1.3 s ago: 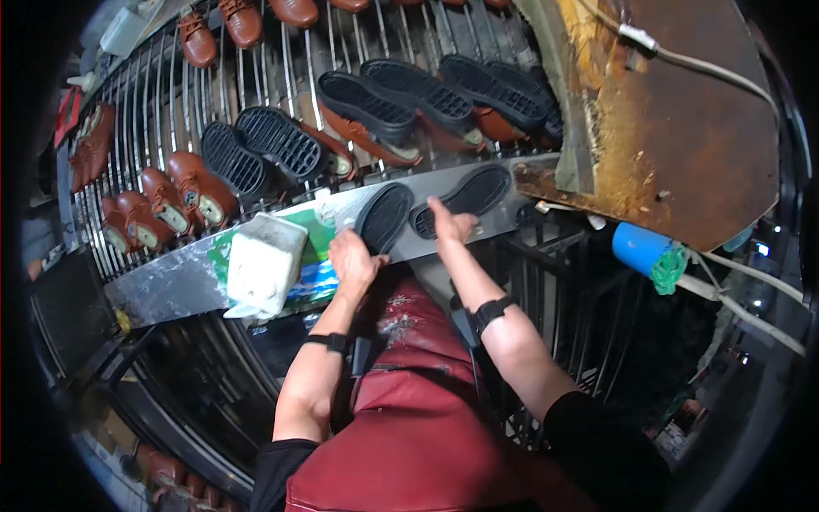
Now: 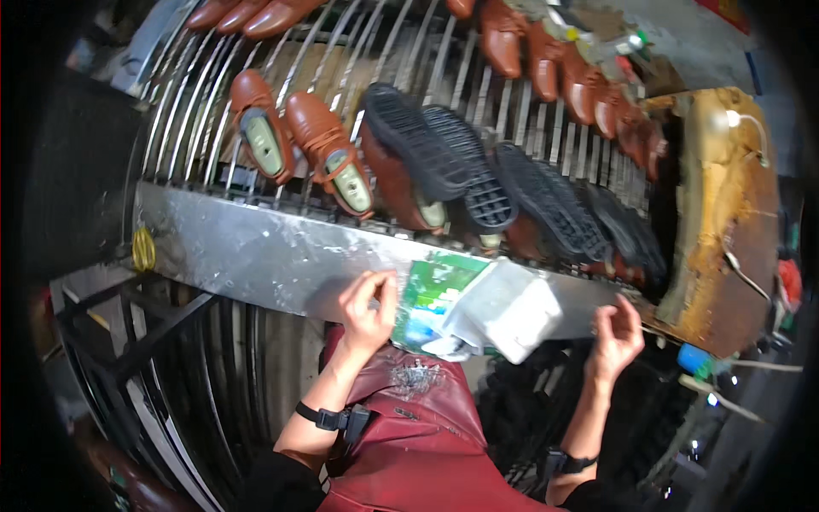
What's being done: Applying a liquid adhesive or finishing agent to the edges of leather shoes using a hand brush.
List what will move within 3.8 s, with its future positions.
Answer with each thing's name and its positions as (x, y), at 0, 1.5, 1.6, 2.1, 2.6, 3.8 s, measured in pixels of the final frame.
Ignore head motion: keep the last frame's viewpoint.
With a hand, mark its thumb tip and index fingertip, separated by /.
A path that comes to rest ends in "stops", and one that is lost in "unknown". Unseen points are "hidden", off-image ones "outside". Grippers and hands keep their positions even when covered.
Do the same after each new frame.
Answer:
white-handled glue brush: hidden hidden (470, 352) (475, 363) (455, 375) (398, 396)
brown leather shoe: hidden (328, 331) (343, 327) (304, 307) (351, 364) (347, 367)
left hand: (393, 275)/(394, 272) (330, 349)/(292, 345) (349, 355)/(305, 345) (290, 344)/(274, 307) (340, 358)/(335, 361) (337, 359)/(334, 359)
right hand: (603, 309)/(619, 296) (439, 342)/(455, 334) (470, 353)/(478, 351) (469, 362)/(475, 362) (453, 375)/(453, 368) (392, 402)/(388, 395)

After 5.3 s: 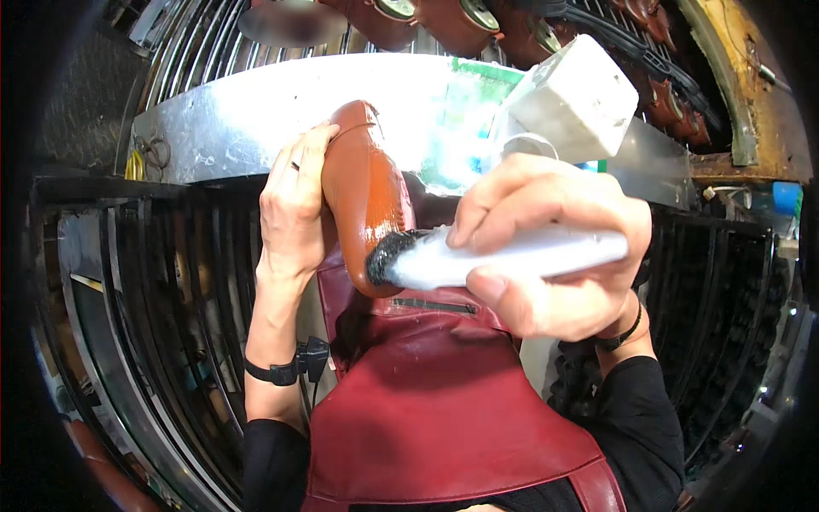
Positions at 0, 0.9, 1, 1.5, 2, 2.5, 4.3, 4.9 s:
white-handled glue brush: (496, 257) (556, 184) (538, 181) (534, 160) (467, 330) (522, 289) (497, 193) (530, 185)
brown leather shoe: (366, 198) (312, 152) (342, 180) (383, 218) (359, 203) (345, 187) (278, 18) (278, 18)
left hand: (325, 175)/(333, 125) (284, 193)/(270, 137) (309, 218)/(294, 163) (350, 249)/(347, 193) (323, 200)/(344, 168) (300, 173)/(332, 150) unknown
right hand: (486, 278)/(480, 246) (558, 179)/(552, 176) (538, 171)/(534, 172) (554, 140)/(538, 154) (454, 340)/(460, 327) (511, 311)/(506, 270) (506, 182)/(494, 177) (527, 180)/(536, 172)

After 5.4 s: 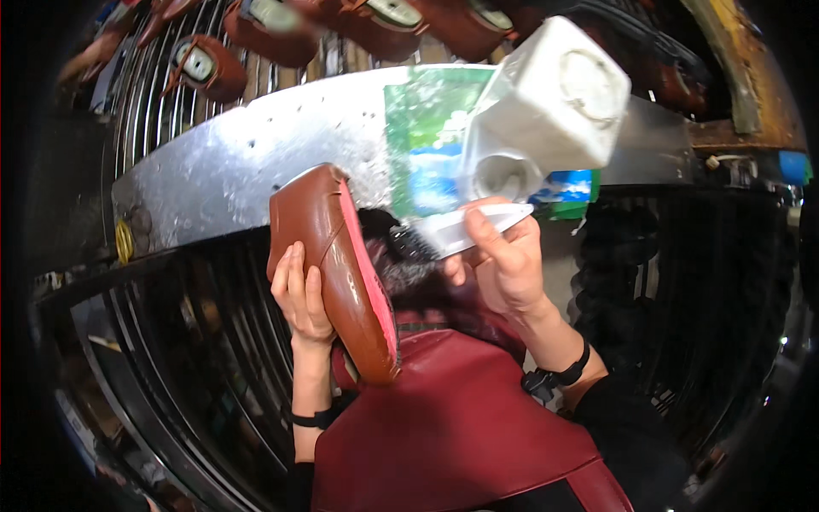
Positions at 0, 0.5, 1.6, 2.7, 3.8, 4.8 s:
white-handled glue brush: (458, 229) (368, 156) (467, 372) (523, 204) (448, 346) (406, 205)
brown leather shoe: (333, 269) (322, 277) (343, 261) (352, 243) (333, 260) (313, 235)
left hand: (321, 276)/(306, 263) (319, 281)/(309, 273) (316, 240)/(287, 191) (309, 292)/(292, 246) (274, 254)/(289, 231) (245, 238)/(255, 210)
right hand: (474, 213)/(460, 212) (353, 138)/(355, 146) (454, 389)/(449, 364) (528, 188)/(518, 193) (435, 361)/(437, 343) (431, 178)/(416, 187)

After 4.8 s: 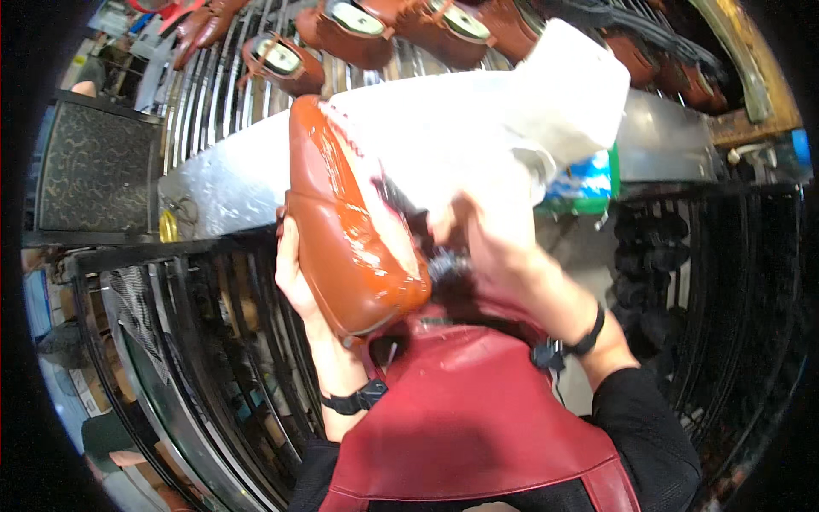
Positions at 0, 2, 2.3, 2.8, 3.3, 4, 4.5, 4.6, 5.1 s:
white-handled glue brush: (433, 192) (539, 193) (539, 194) (433, 226) (418, 167) (470, 289) (484, 317) (485, 292) (525, 185)
brown leather shoe: (352, 220) (283, 63) stops
brown leather shoe: hidden (165, 370) (300, 245) (357, 232) (357, 242) (382, 280) (373, 245) (363, 227) (333, 111)
left hand: (291, 222)/(301, 201) (180, 420)/(165, 398) (298, 308)/(256, 253) (355, 272)/(350, 263) (359, 269)/(355, 256) (377, 264)/(361, 231) (347, 223)/(347, 174) (339, 206)/(345, 161) (334, 179)/(309, 128)
right hand: (452, 167)/(441, 177) (528, 191)/(537, 185) (536, 181)/(531, 186) (433, 220)/(429, 217) (413, 157)/(413, 161) (460, 300)/(453, 289) (471, 340)/(463, 307) (475, 319)/(463, 280) (526, 181)/(525, 177)

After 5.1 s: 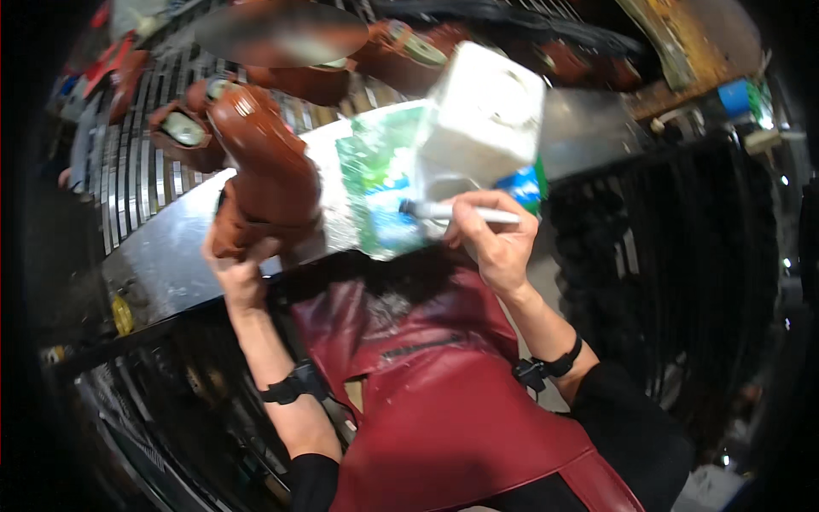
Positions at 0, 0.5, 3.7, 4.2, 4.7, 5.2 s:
white-handled glue brush: (458, 211) (474, 216) (399, 270) (476, 216) (468, 226) (366, 232)
brown leather shoe: (262, 173) (341, 291) (182, 153) stops
brown leather shoe: hidden hidden hidden hidden (312, 338) (324, 309)
left hand: (273, 238)/(241, 189) (328, 339)/(296, 284) unknown
right hand: (459, 207)/(457, 203) (494, 193)/(481, 207) (413, 244)/(403, 251) (468, 215)/(474, 207) (480, 209)/(466, 220) (359, 225)/(358, 227)

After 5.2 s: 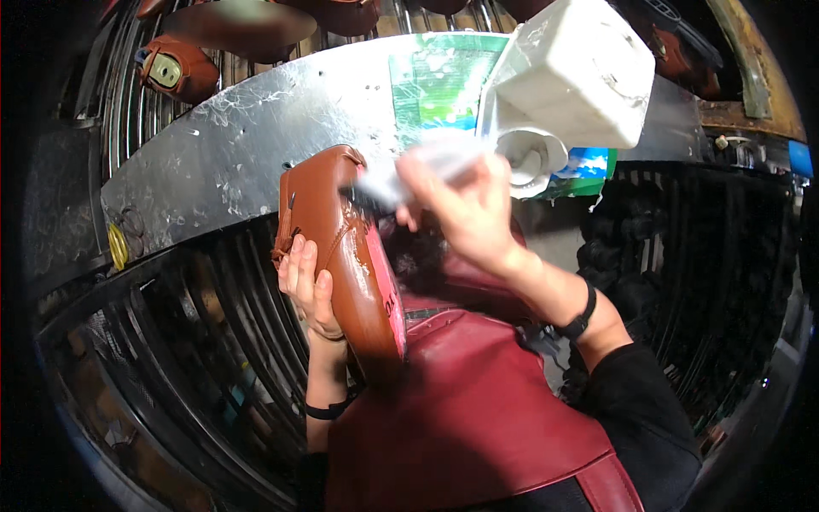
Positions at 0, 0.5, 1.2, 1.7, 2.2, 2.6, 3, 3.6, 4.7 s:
white-handled glue brush: (412, 174) (457, 357) (512, 390) (542, 168) (547, 182) (508, 268) (494, 377) (525, 352) (439, 176)
brown leather shoe: (340, 260) (340, 266) (350, 236) (272, 99) (369, 252) (364, 264) (343, 247) (326, 231) (142, 97)
left hand: (349, 277)/(320, 270) (346, 263)/(317, 252) (340, 216)/(297, 174) (295, 172)/(246, 110) (340, 318)/(315, 241) (321, 318)/(330, 244) (295, 270)/(313, 232) (254, 251)/(294, 220) (125, 77)/(113, 94)
right hand: (404, 165)/(401, 167) (453, 367)/(438, 356) (495, 402)/(493, 382) (540, 168)/(536, 158) (582, 157)/(558, 171) (518, 258)/(505, 256) (484, 385)/(484, 374) (518, 370)/(498, 344) (467, 153)/(446, 174)

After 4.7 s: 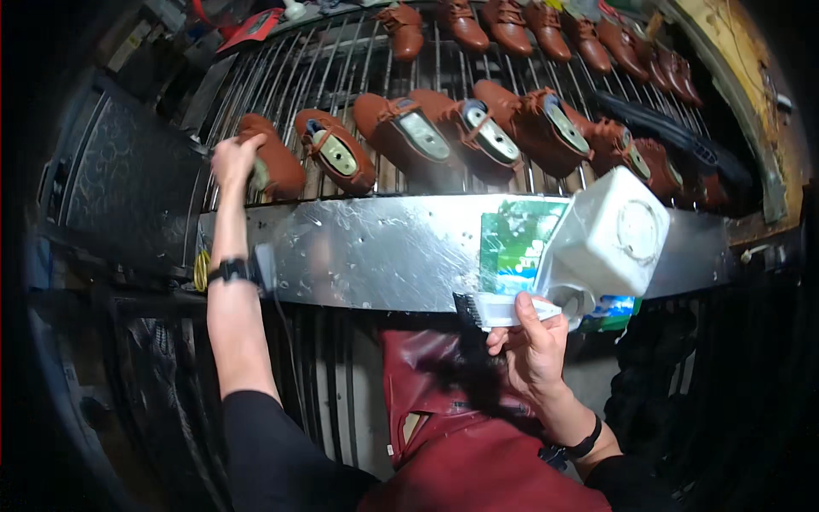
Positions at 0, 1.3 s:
white-handled glue brush: (505, 310) (581, 322)
brown leather shoe: (271, 160) (301, 154)
left hand: (262, 136)/(244, 141) (243, 287)/(206, 270)
right hand: (525, 298)/(510, 309) (585, 321)/(587, 311)

